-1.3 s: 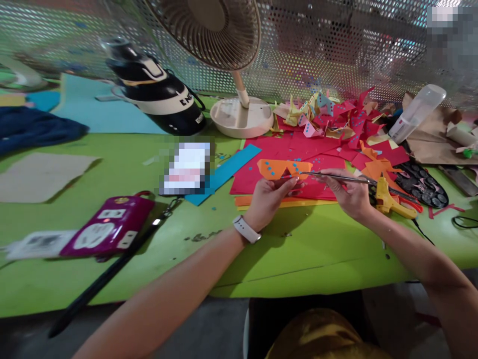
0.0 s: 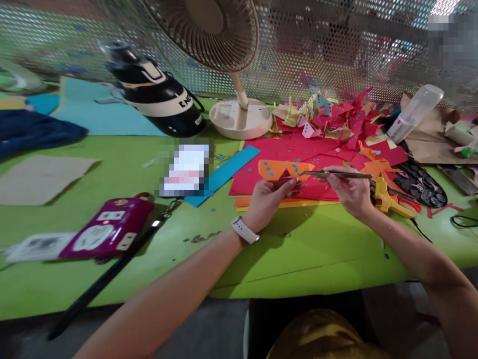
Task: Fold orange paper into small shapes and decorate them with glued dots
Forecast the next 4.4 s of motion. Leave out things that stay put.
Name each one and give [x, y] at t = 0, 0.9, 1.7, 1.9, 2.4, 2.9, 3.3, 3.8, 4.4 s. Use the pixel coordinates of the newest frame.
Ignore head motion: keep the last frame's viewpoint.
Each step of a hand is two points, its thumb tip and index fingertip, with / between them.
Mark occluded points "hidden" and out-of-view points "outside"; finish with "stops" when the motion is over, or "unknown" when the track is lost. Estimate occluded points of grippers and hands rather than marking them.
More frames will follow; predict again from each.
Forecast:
small folded orange paper shape with blue dots: [285, 170] [295, 176] [291, 178] stops
metal tweezers: [338, 175] [333, 174] [326, 183] [326, 183] [327, 180] stops
left hand: [301, 181]/[299, 180] [307, 191]/[304, 186] [312, 196]/[309, 190] [312, 197]/[306, 191] [312, 195]/[304, 189] [313, 196]/[308, 190] stops
right hand: [326, 176]/[320, 173] [318, 180]/[316, 170] [310, 190]/[309, 180] [311, 190]/[308, 179] [311, 191]/[311, 176] [313, 189]/[311, 177] stops

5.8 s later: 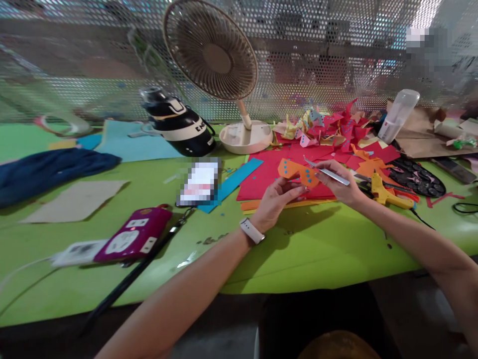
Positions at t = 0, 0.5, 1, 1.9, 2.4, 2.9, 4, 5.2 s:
small folded orange paper shape with blue dots: [297, 173] [290, 178] [287, 179] [300, 175] [301, 175] [317, 157] [352, 99] [352, 99]
metal tweezers: [329, 174] [323, 182] [321, 184] [333, 168] [336, 159] [350, 153] [367, 155] [351, 161]
left hand: [306, 188]/[302, 176] [305, 186]/[298, 180] [305, 187]/[295, 178] [283, 171]/[283, 172] [284, 172]/[282, 173] [286, 175]/[285, 176] [291, 181]/[291, 181] [314, 204]/[317, 204]
right hand: [314, 175]/[314, 170] [309, 183]/[307, 179] [307, 186]/[307, 181] [316, 174]/[317, 165] [326, 162]/[320, 160] [336, 156]/[331, 153] [358, 160]/[349, 157] [354, 171]/[347, 172]

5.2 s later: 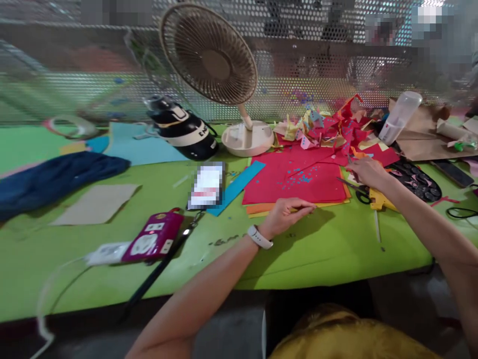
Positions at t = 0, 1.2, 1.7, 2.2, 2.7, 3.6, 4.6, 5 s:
large orange paper sheet: [295, 206] [295, 206] [295, 206] [295, 206] [295, 206] [318, 202] [323, 247] [336, 280]
left hand: [314, 209]/[317, 209] [303, 204]/[306, 198] [304, 200]/[310, 195] [303, 197]/[308, 191] [304, 197]/[307, 193] [305, 200]/[302, 195] [280, 257]/[305, 252] [282, 282]/[308, 280]

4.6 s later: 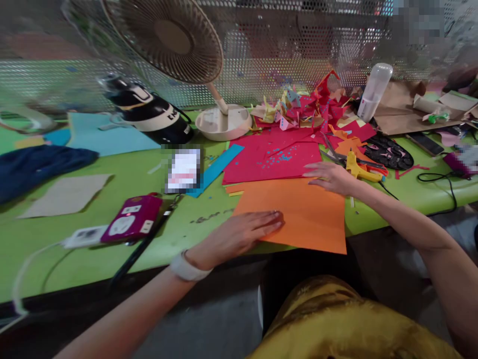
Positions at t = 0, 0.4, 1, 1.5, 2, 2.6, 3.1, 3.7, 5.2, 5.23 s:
large orange paper sheet: [295, 211] [310, 234] [298, 231] [289, 206] [299, 218] [299, 221] [297, 224] [298, 219] [284, 209] [285, 212]
left hand: [260, 230]/[284, 224] [261, 249]/[287, 245] [239, 230]/[259, 222] [239, 210]/[256, 197] [259, 241]/[280, 233] [268, 238]/[290, 226] [272, 250]/[289, 238] [273, 249]/[288, 233] [250, 237]/[275, 218] [250, 237]/[276, 219]
right hand: [308, 183]/[302, 177] [293, 184]/[287, 180] [296, 175]/[290, 176] [308, 157]/[303, 160] [303, 180]/[307, 179] [308, 188]/[310, 182] [308, 184]/[311, 182] [306, 184]/[309, 185] [317, 185]/[315, 180] [319, 187]/[316, 183]

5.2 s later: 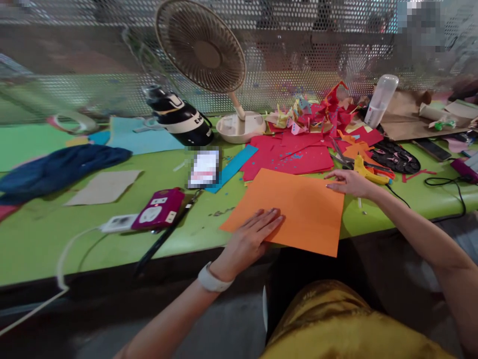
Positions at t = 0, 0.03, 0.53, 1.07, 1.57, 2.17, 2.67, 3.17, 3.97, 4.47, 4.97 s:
large orange paper sheet: [294, 207] [295, 210] [302, 228] [309, 200] [310, 199] [301, 162] [306, 165] [304, 168] [303, 169] stops
left hand: [261, 233]/[286, 215] [261, 232]/[287, 216] [260, 214]/[271, 209] [277, 182]/[269, 162] [297, 177]/[296, 175] [279, 164]/[288, 162] [277, 164]/[279, 153] [283, 162]/[278, 163] stops
right hand: [326, 185]/[323, 181] [327, 187]/[324, 184] [383, 219]/[351, 196] [356, 211]/[347, 214] [345, 219]/[330, 217] [327, 152]/[327, 151] [329, 156]/[335, 156] [334, 151]/[334, 150] [334, 150]/[334, 154] stops

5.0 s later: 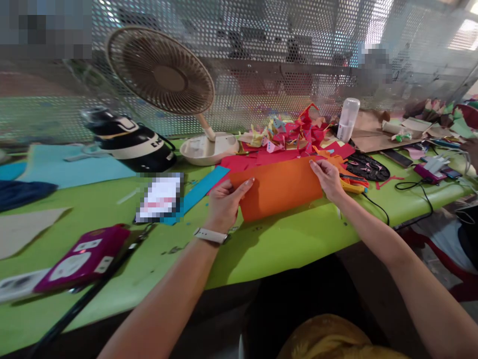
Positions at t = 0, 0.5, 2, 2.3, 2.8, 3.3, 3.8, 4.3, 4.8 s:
large orange paper sheet: [276, 187] [277, 188] [280, 215] [281, 212] [282, 208] [281, 212] [287, 211] [285, 212] [279, 213]
left hand: [254, 181]/[248, 181] [254, 182]/[249, 180] [261, 209]/[250, 213] [260, 208]/[247, 213] [260, 203]/[259, 193] [286, 198]/[272, 193] [292, 210]/[274, 202] [292, 224]/[272, 207] [282, 230]/[270, 206]
right hand: [310, 162]/[311, 170] [309, 163]/[314, 171] [307, 188]/[310, 193] [307, 188]/[309, 191] [308, 188]/[307, 177] [294, 195]/[298, 193] [296, 196]/[301, 188] [302, 197]/[303, 191] [286, 207]/[291, 203]

